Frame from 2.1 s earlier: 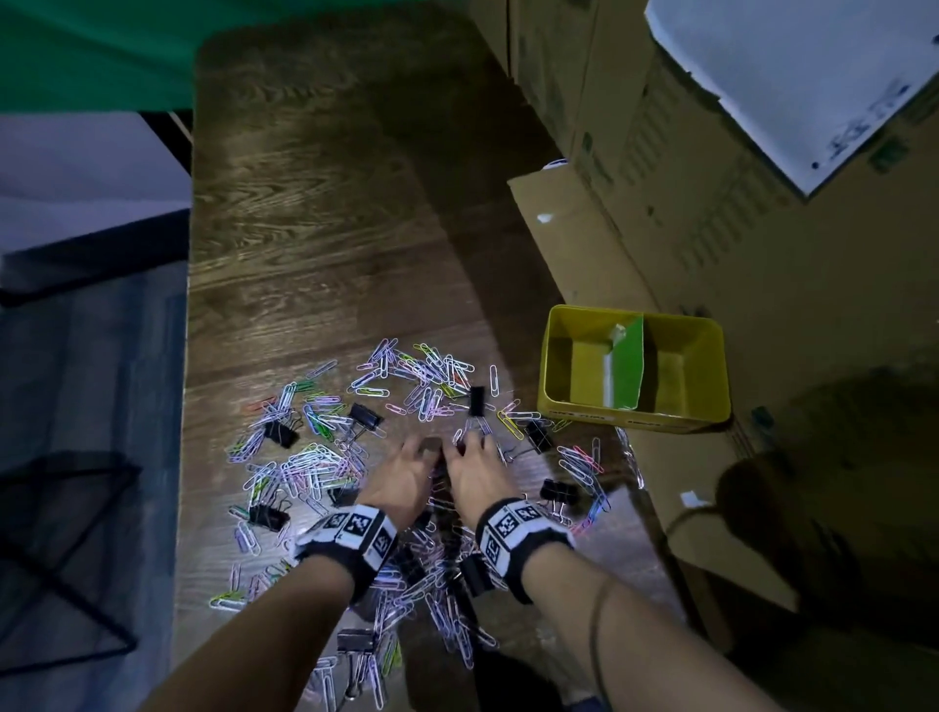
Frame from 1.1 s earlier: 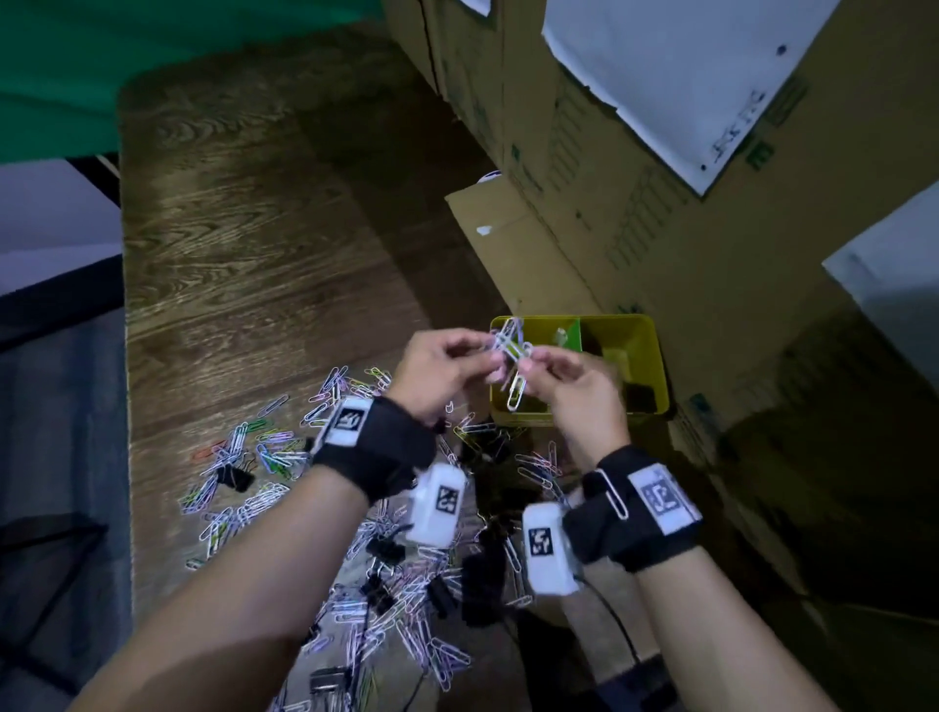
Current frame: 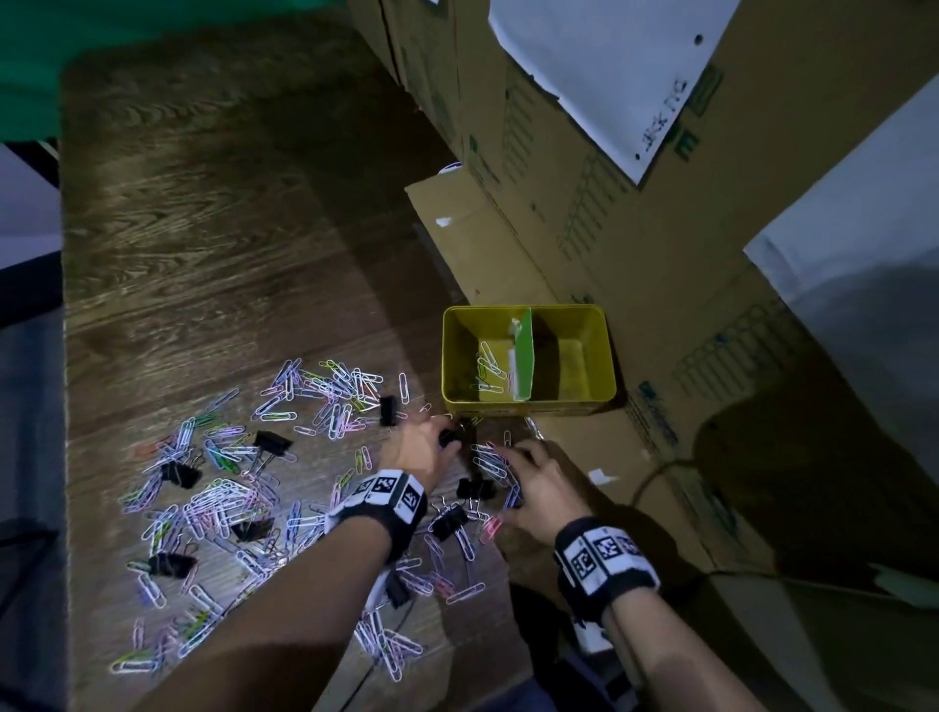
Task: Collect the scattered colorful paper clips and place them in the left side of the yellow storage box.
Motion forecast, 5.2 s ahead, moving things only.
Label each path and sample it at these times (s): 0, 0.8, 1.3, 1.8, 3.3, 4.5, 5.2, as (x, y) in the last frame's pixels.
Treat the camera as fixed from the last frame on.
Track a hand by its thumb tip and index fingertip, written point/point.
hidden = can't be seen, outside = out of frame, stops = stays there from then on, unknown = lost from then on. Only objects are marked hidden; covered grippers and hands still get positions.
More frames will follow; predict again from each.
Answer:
yellow storage box with green divider: (528, 358) (528, 358) (528, 358) (528, 358) (528, 358) (528, 358) (505, 341)
black binder clip: (450, 436) (299, 453) (300, 460) stops
black binder clip: (475, 489) (354, 484) (329, 486) stops
bunch of colorful paper clips: (496, 467) (497, 467) (492, 469) (478, 493) (495, 530) (493, 369) (476, 371)
left hand: (458, 438)/(448, 422) (295, 466)/(291, 441) (448, 537)/(454, 520) (358, 488)/(368, 485) (426, 499)/(434, 485) (449, 413)/(468, 418) (451, 528)/(472, 509)
right hand: (495, 510)/(495, 448) (368, 487)/(363, 476) (481, 539)/(475, 459) (463, 559)/(475, 465) (485, 520)/(483, 513) (471, 366)/(472, 344) (459, 360)/(437, 355)

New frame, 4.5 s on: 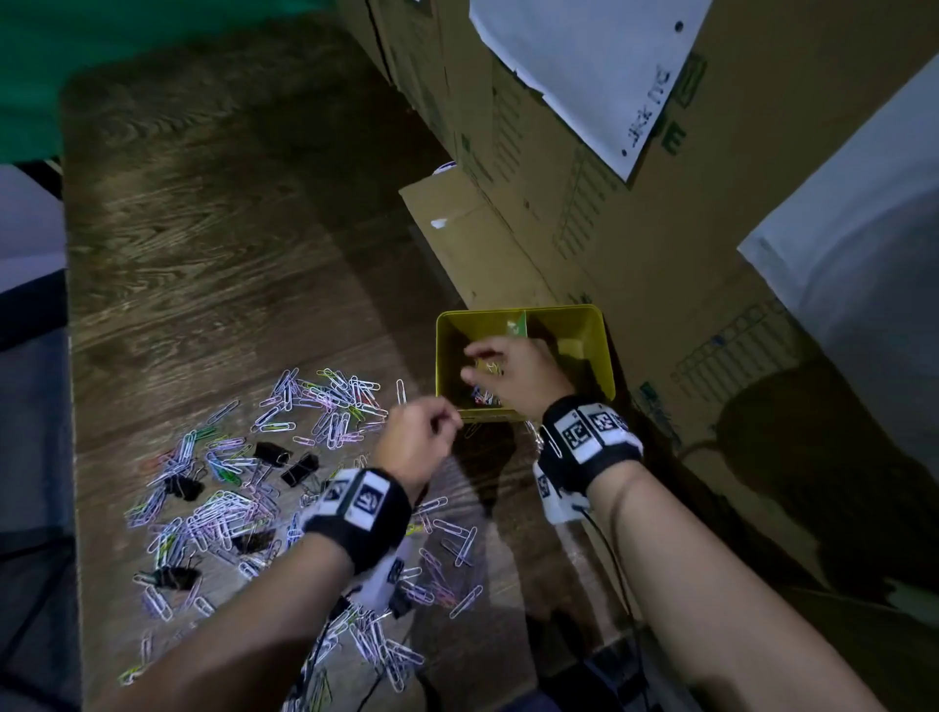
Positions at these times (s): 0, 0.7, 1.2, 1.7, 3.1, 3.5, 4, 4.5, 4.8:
yellow storage box with green divider: (525, 361) (500, 346) (492, 364) stops
bunch of colorful paper clips: (487, 376) (471, 378) (460, 379) (460, 379) hidden hidden hidden hidden hidden
bunch of colorful paper clips: (448, 551) (453, 560) (453, 578) (443, 569) (454, 340) (446, 384) (448, 383) hidden hidden
bunch of colorful paper clips: hidden hidden hidden hidden hidden hidden hidden (375, 590) (420, 577)
left hand: (444, 422)/(463, 426) (450, 538)/(471, 517) (461, 579)/(463, 523) (426, 563)/(450, 531) (429, 374)/(432, 367) (428, 614)/(422, 560) (374, 583)/(387, 552) (352, 665)/(355, 662) (397, 676)/(418, 619)
right hand: (464, 373)/(465, 351) (453, 367)/(431, 363) (449, 497)/(449, 474) (465, 586)/(453, 542) (451, 336)/(453, 333) (423, 391)/(422, 371) (412, 651)/(397, 566) (406, 632)/(401, 580) (427, 634)/(437, 531)

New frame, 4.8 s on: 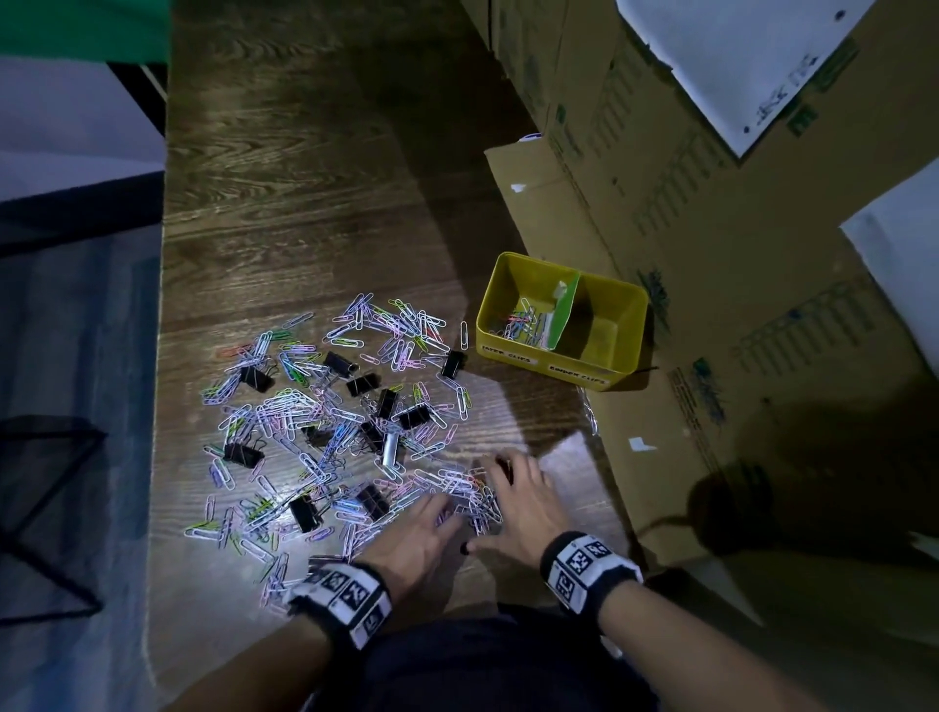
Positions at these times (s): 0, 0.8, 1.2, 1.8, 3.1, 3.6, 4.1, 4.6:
shiny black binder clip: (334, 560) (334, 560) (334, 560) (334, 560) (318, 570) (312, 562) (494, 407) (525, 420)
bunch of colorful paper clips: (464, 493) (450, 488) (450, 411) (516, 307) (516, 329) hidden hidden hidden
bunch of colorful paper clips: hidden (488, 481) (519, 422) (536, 295) (521, 329) hidden hidden hidden
bunch of colorful paper clips: hidden hidden hidden hidden hidden hidden (412, 517) (449, 499)
left hand: (431, 574)/(457, 529) (436, 503)/(447, 484) (445, 427)/(450, 398) (508, 323)/(517, 303) (328, 477)/(331, 459) (284, 602)/(276, 571) (396, 565)/(393, 530) (442, 533)/(432, 477)
right hand: (466, 541)/(484, 457) (488, 492)/(487, 465) (509, 436)/(512, 410) (528, 301)/(536, 283) (358, 584)/(322, 564) (327, 562)/(308, 541) (487, 417)/(493, 398) (453, 509)/(477, 448)

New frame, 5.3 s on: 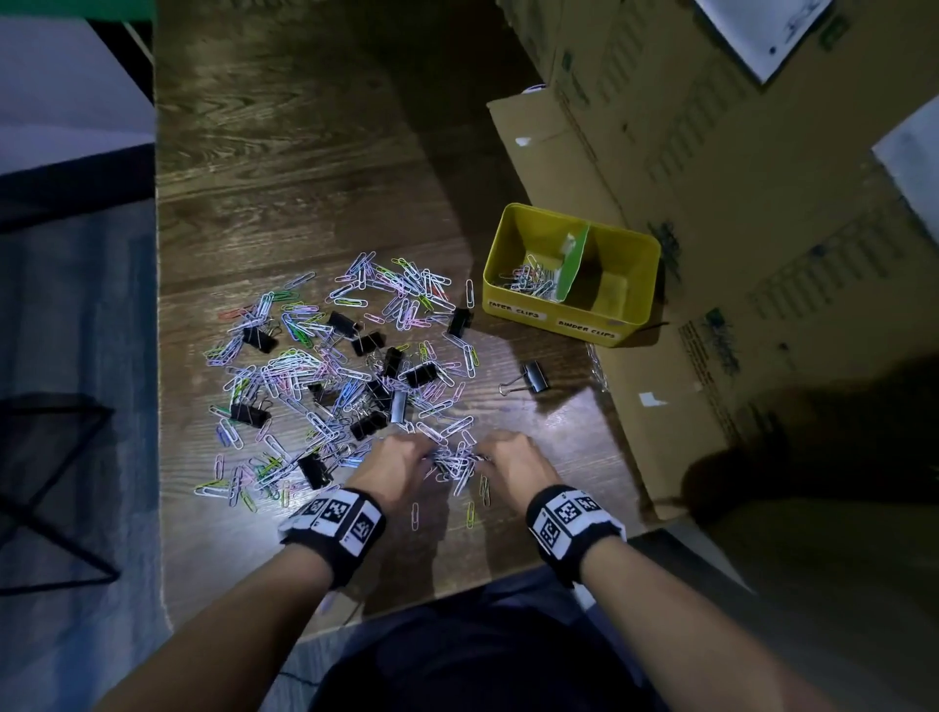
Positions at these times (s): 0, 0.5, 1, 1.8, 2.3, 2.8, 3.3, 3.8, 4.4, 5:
bunch of colorful paper clips: (455, 461) (424, 408) (520, 238) (526, 264) (529, 278) hidden hidden hidden hidden hidden
bunch of colorful paper clips: hidden (485, 412) (533, 289) (523, 284) (532, 280) hidden hidden hidden hidden hidden
bunch of colorful paper clips: hidden hidden hidden (467, 462) (456, 463) (445, 446) (450, 384) (535, 262) (541, 269) hidden
left hand: (428, 459)/(429, 463) (421, 416)/(404, 425) (520, 249)/(517, 246) (464, 427)/(479, 407) (451, 478)/(455, 426) (425, 445)/(439, 435) (421, 384)/(427, 375) (524, 269)/(523, 255) (397, 405)/(393, 378) (378, 415)/(375, 394)
right hand: (486, 461)/(477, 447) (495, 423)/(495, 406) (545, 296)/(550, 276) (501, 284)/(505, 261) (451, 506)/(471, 422) (476, 452)/(470, 455) (485, 398)/(485, 393) (552, 266)/(557, 259) (470, 305)/(467, 294) (434, 380)/(431, 378)

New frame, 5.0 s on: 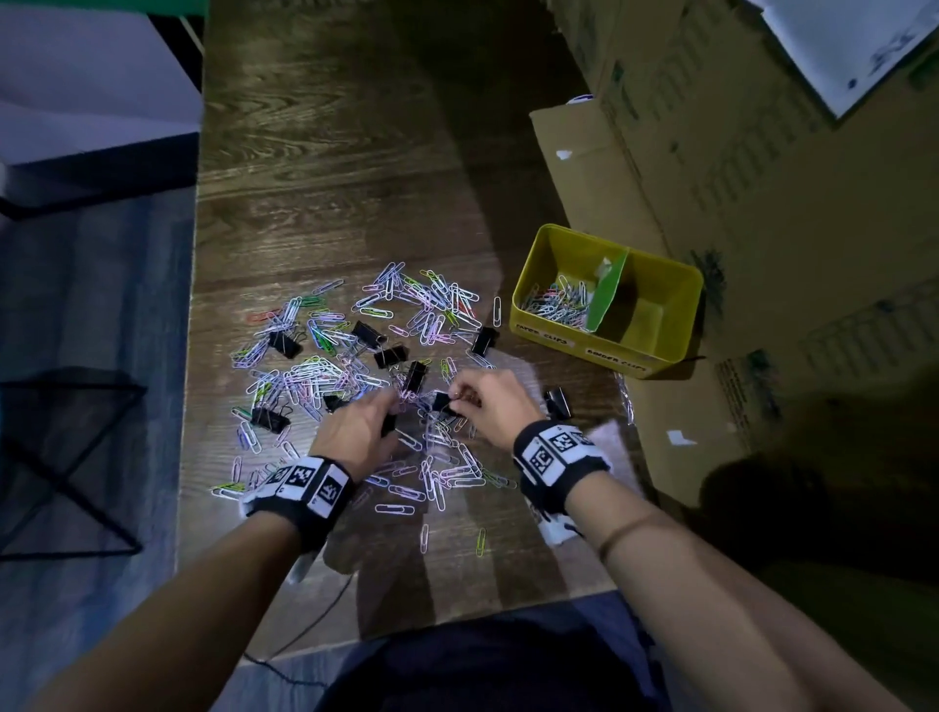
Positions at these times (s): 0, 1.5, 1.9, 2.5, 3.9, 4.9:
black binder clip: (443, 402) (572, 386) stops
bunch of colorful paper clips: hidden (477, 420) (481, 446) (466, 454) (555, 279) (558, 300)
left hand: (395, 433)/(393, 411) (486, 393)/(503, 363) (478, 447)/(491, 416) (457, 454)/(474, 436) (545, 285)/(542, 251) (418, 555)/(435, 529)
right hand: (454, 403)/(450, 400) (573, 395)/(573, 367) (513, 443)/(515, 416) (480, 459)/(478, 449) (545, 279)/(559, 260) (452, 507)/(447, 488)

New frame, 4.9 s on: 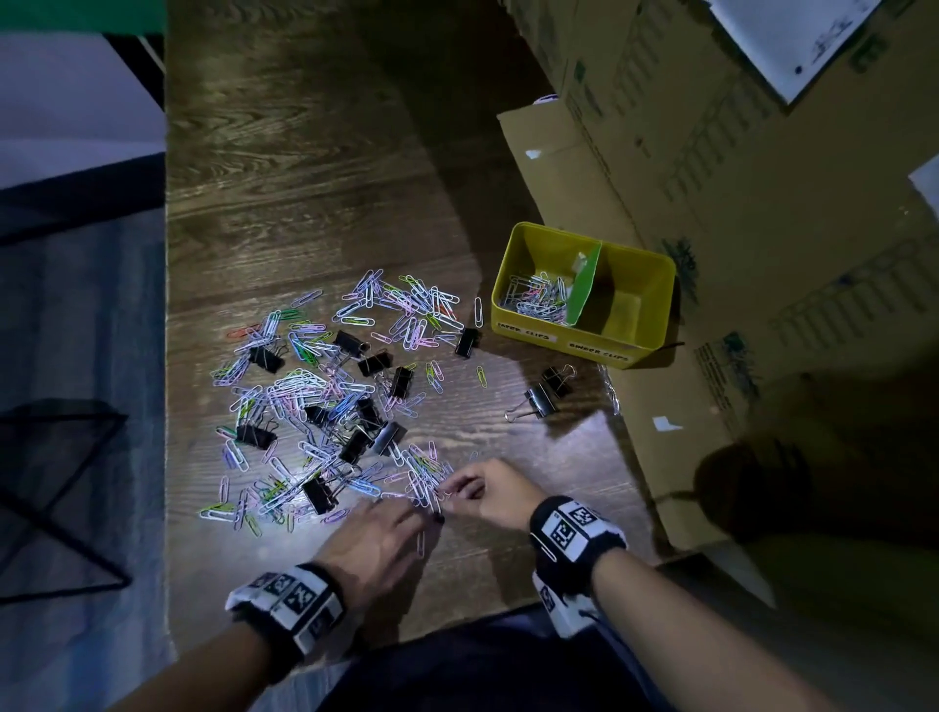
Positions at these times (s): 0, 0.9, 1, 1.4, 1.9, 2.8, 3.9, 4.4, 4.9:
bunch of colorful paper clips: (424, 482) (441, 474) (443, 473) (421, 439) (518, 283) hidden (536, 297) hidden hidden
bunch of colorful paper clips: hidden hidden hidden (475, 442) (546, 341) (528, 291) (536, 297) hidden hidden
left hand: (415, 560)/(430, 533) (441, 475)/(445, 466) (433, 472)/(445, 461) (429, 455)/(434, 432) (523, 291)/(527, 273) (458, 401)/(472, 399) (393, 516)/(416, 467) (420, 487)/(438, 447) (429, 484)/(447, 456)
right hand: (446, 509)/(440, 491) (461, 481)/(456, 475) (460, 481)/(453, 465) (477, 458)/(478, 441) (537, 354)/(544, 336) (515, 298)/(519, 274) (451, 489)/(456, 428) (462, 485)/(449, 462) (477, 483)/(463, 469)

